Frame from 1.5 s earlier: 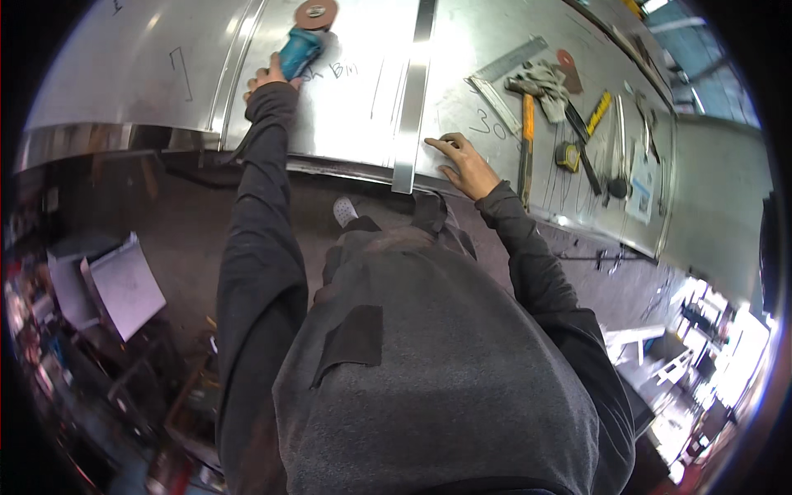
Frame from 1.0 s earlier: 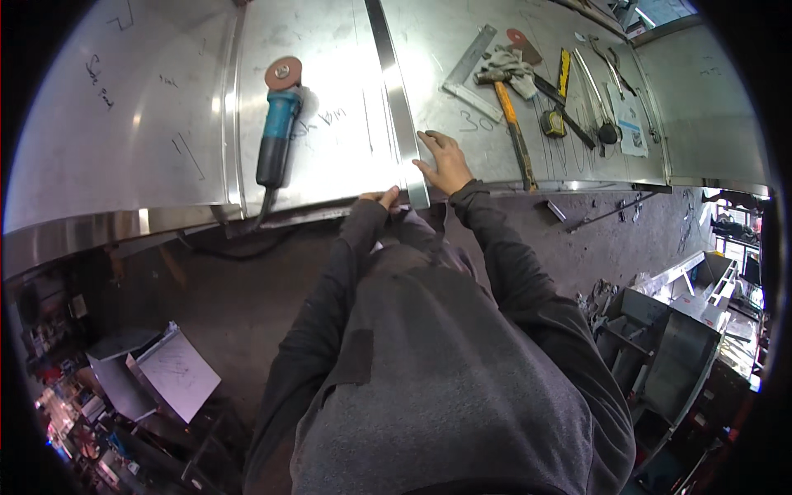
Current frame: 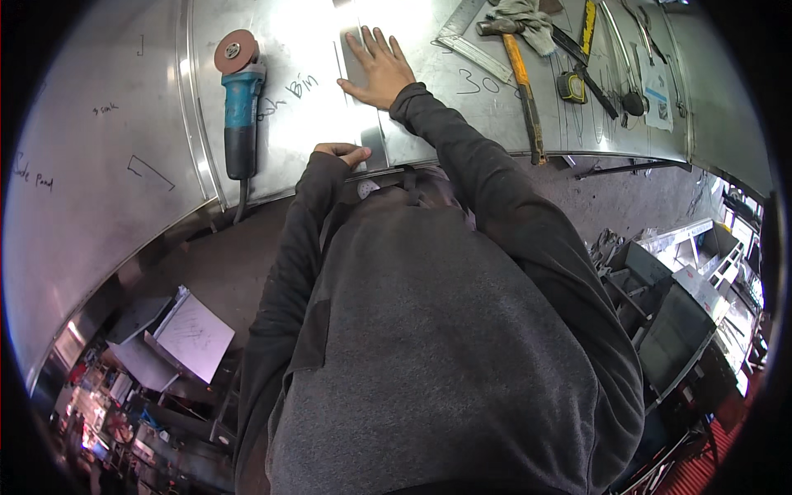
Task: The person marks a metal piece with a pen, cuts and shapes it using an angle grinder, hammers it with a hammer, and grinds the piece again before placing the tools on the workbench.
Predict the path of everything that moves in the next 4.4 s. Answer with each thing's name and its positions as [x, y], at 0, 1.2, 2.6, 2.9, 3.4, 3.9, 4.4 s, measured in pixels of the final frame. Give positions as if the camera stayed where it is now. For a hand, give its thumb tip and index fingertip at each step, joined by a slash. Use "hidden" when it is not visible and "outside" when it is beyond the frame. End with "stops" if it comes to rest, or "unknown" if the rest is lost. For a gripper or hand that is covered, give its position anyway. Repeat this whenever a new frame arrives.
teal angle grinder: [241, 105] [241, 105] [236, 110] [256, 112] [440, 333] [420, 335] [342, 334]
long steel strip: [353, 52] [348, 23] [365, 110] [365, 110] [365, 110] [365, 110] [359, 94]
left hand: [371, 152]/[364, 156] [317, 190]/[307, 187] [256, 117]/[220, 106] [266, 120]/[252, 117] [437, 322]/[420, 297] [443, 306]/[398, 295] [366, 308]/[338, 311]
right hand: [342, 79]/[352, 34] [348, 72]/[355, 27] [513, 262]/[514, 256] [512, 295]/[517, 281] [419, 331]/[417, 266] [396, 333]/[396, 291] [408, 149]/[360, 166]

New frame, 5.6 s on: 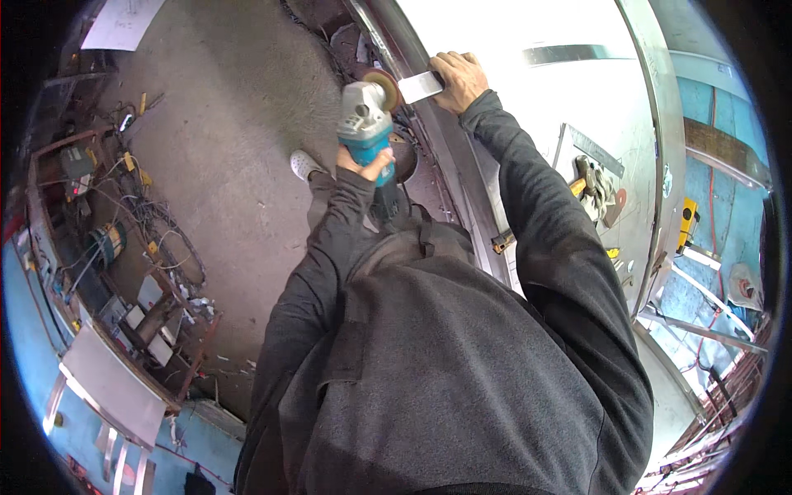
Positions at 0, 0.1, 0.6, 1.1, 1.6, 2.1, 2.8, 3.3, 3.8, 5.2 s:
teal angle grinder: [370, 145] [378, 147] [350, 124] [300, 138] [254, 206] [259, 212] [251, 188] outside outside outside
long steel strip: [520, 58] [517, 56] [518, 53] [527, 51] [546, 46] [544, 55] [556, 49] [566, 54] stops
left hand: [387, 151]/[370, 131] [394, 155]/[370, 134] [355, 142]/[330, 108] [323, 136]/[314, 122] [258, 192]/[253, 192] [261, 198]/[258, 198] [253, 184]/[254, 178] outside [440, 3]/outside unknown
right hand: [433, 87]/[432, 67] [432, 86]/[431, 66] [428, 85]/[428, 65] [418, 106]/[427, 75] [457, 40]/[461, 39] [458, 52]/[464, 51] [456, 56]/[463, 56] [506, 152]/[510, 148] [368, 270]/[376, 270] unknown

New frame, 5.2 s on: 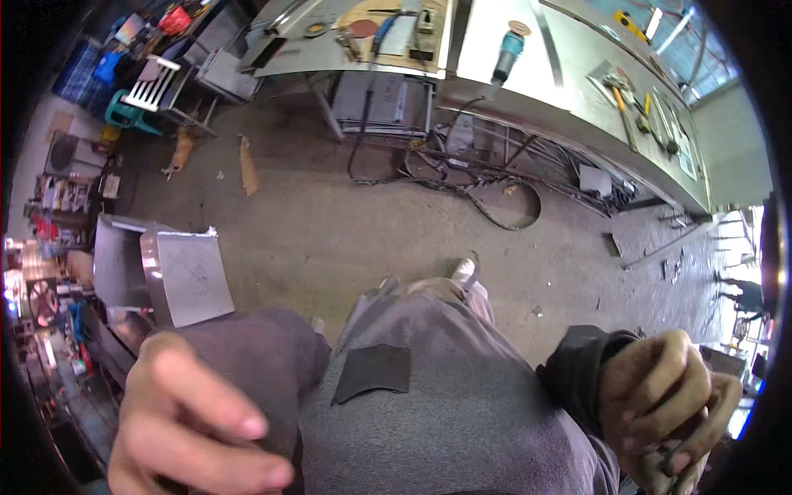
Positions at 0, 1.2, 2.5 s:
left hand: outside [260, 284]/[262, 272] [470, 231]/[477, 227]
right hand: outside outside [442, 380]/[446, 379]

